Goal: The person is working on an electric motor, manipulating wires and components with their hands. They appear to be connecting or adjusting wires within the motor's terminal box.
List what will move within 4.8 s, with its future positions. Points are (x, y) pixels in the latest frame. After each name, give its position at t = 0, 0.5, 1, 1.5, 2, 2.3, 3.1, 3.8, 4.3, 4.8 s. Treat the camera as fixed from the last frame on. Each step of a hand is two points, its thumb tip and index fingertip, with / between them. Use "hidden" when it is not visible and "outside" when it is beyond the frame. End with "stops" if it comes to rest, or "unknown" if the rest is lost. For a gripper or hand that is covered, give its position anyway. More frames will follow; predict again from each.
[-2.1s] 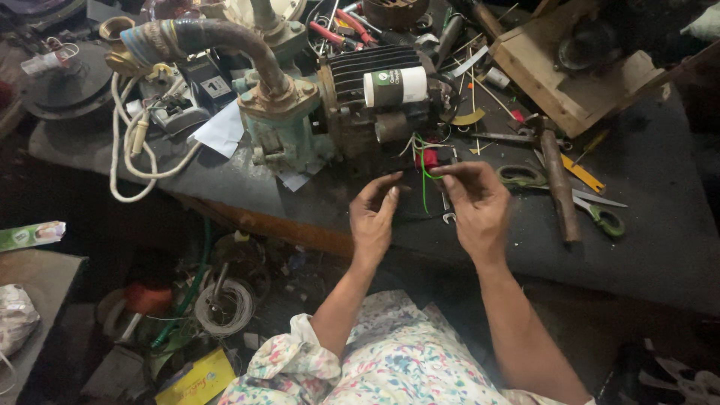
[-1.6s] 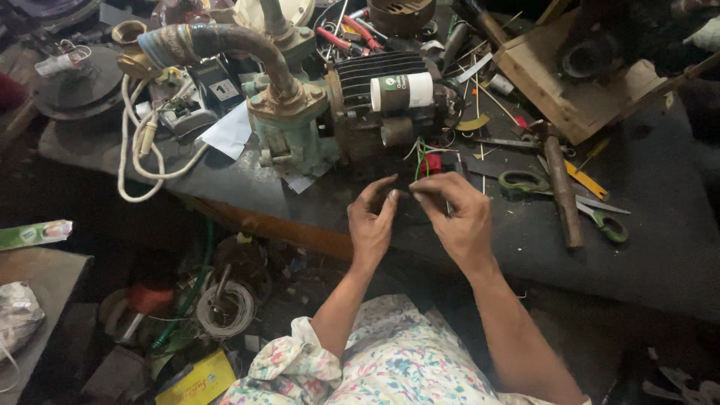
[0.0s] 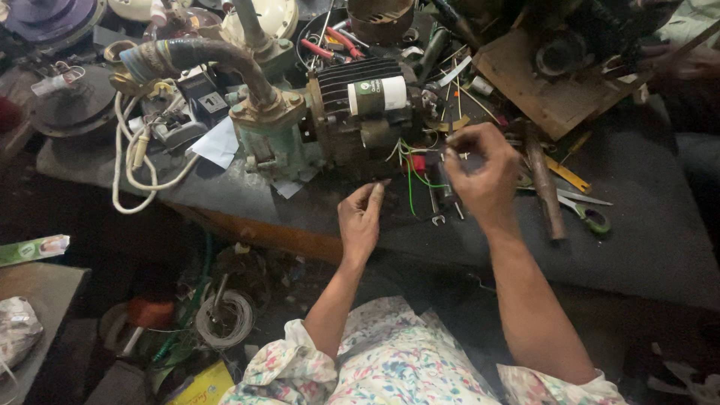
black lead wire: (394, 216) (400, 217) (427, 116) (415, 133) (414, 131) (404, 136) (403, 147) (407, 155) stops
left hand: (381, 185)/(387, 182) (385, 197)/(361, 158) (416, 155)/(412, 94) (382, 136)/(376, 95) (393, 164)/(379, 105) (382, 158)/(361, 91) (396, 171)/(383, 114) (412, 162)/(389, 116) (411, 159)/(393, 116) (410, 158)/(387, 117)
right hand: (451, 148)/(454, 142) (481, 154)/(485, 145) (422, 141)/(418, 134) (423, 147)/(424, 123) (423, 148)/(424, 140) (404, 154)/(404, 148) (417, 166)/(423, 158) (418, 159)/(419, 150) (422, 157)/(421, 149) (425, 157)/(422, 148)

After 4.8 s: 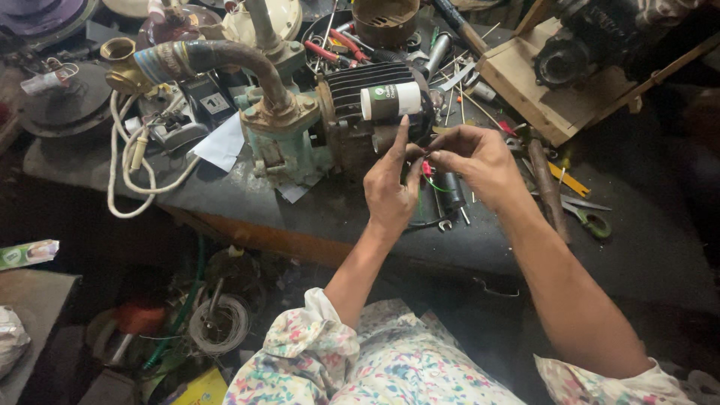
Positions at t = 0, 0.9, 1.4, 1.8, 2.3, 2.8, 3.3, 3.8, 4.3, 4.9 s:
black lead wire: (423, 152) (422, 151) (423, 153) (423, 155) (423, 156) (423, 153) (424, 155) (423, 154) (429, 136) (434, 132)
left hand: (423, 159)/(404, 118) (422, 158)/(393, 118) (421, 158)/(390, 119) (423, 164)/(397, 120) (423, 164)/(396, 122) (424, 163)/(394, 122) (423, 164)/(395, 124) (423, 163)/(395, 123) (403, 172)/(391, 132) (420, 207)/(413, 162)
right hand: (437, 157)/(433, 148) (433, 161)/(433, 150) (439, 156)/(436, 151) (435, 166)/(433, 154) (436, 152)/(431, 164) (441, 160)/(435, 150) (436, 159)/(431, 162) (433, 166)/(437, 156) (430, 143)/(443, 134) (441, 147)/(444, 136)

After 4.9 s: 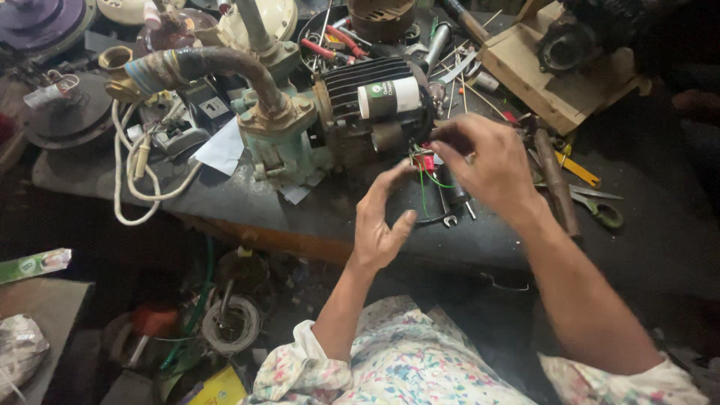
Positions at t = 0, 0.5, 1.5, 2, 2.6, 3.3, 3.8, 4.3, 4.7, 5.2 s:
thin green wire: (435, 181) (418, 171) (409, 158) stops
left hand: (413, 213)/(405, 166) (410, 211)/(383, 145) (403, 170)/(382, 160) stops
right hand: (434, 149)/(437, 137) (414, 195)/(413, 180) (423, 186)/(415, 164) (418, 178)/(419, 166) (423, 172)/(423, 165) (426, 173)/(419, 165) (420, 167)/(413, 172) (424, 179)/(422, 169) (429, 164)/(425, 166) (418, 174)/(425, 166)

